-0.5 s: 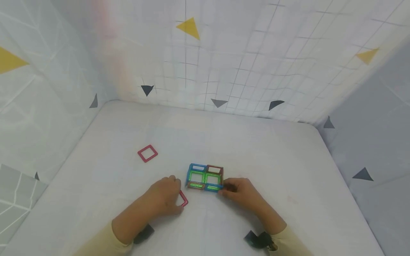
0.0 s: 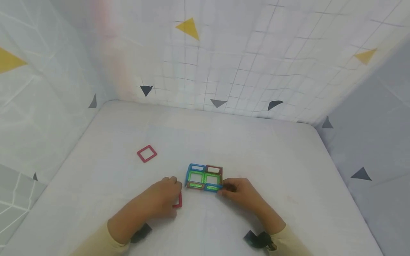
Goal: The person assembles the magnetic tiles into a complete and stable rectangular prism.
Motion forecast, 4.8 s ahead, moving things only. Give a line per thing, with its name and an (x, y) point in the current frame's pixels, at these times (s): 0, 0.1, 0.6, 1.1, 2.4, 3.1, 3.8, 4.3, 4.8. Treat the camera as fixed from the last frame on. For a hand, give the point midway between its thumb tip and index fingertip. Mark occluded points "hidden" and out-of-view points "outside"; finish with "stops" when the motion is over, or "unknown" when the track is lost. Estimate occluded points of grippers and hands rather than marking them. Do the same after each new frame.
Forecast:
red square magnetic tile: (174, 199) (174, 196) (174, 180) (181, 174) (196, 173) stops
left hand: (181, 203) (180, 200) (181, 185) (189, 178) (205, 175) (206, 176) (193, 171) (171, 161) (158, 155)

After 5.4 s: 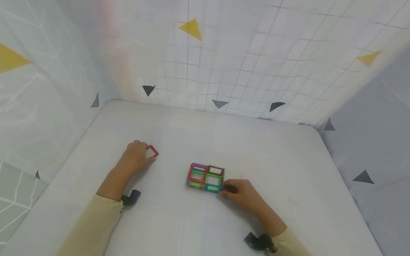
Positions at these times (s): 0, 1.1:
red square magnetic tile: (149, 153) (164, 158)
left hand: (154, 154) (169, 160)

